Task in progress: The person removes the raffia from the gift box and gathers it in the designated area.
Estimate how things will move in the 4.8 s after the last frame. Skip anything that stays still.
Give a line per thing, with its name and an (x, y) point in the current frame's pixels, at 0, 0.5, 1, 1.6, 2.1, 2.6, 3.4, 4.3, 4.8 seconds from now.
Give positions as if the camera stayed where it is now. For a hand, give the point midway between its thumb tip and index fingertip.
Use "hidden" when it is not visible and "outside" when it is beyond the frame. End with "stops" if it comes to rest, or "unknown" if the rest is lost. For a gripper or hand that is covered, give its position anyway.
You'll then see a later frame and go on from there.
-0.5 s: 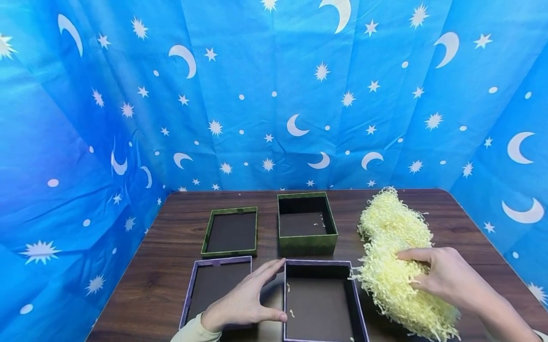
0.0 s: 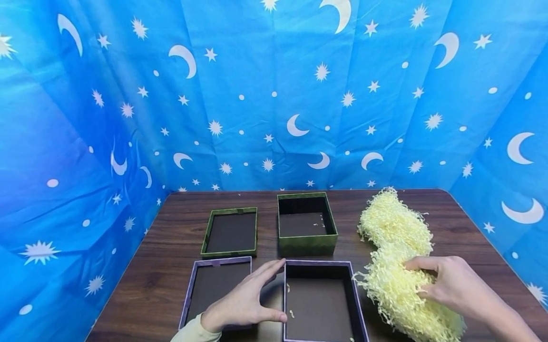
bunch of yellow shredded raffia: (412, 294) (417, 301) (422, 308) (424, 310) (425, 312) (425, 313) (420, 312) (415, 314) (414, 313)
right hand: (413, 281) (424, 291) (432, 298) (433, 303) (432, 305) (434, 306) (427, 306) (419, 308) (418, 307)

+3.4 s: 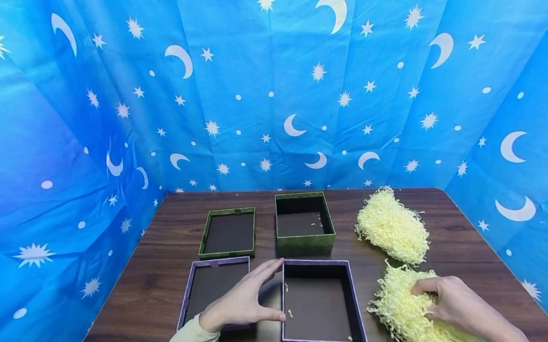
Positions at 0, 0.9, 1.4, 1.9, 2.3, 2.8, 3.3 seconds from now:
right hand: (423, 304) (416, 306) (415, 305) (414, 305) (414, 304) (414, 304) (410, 300)

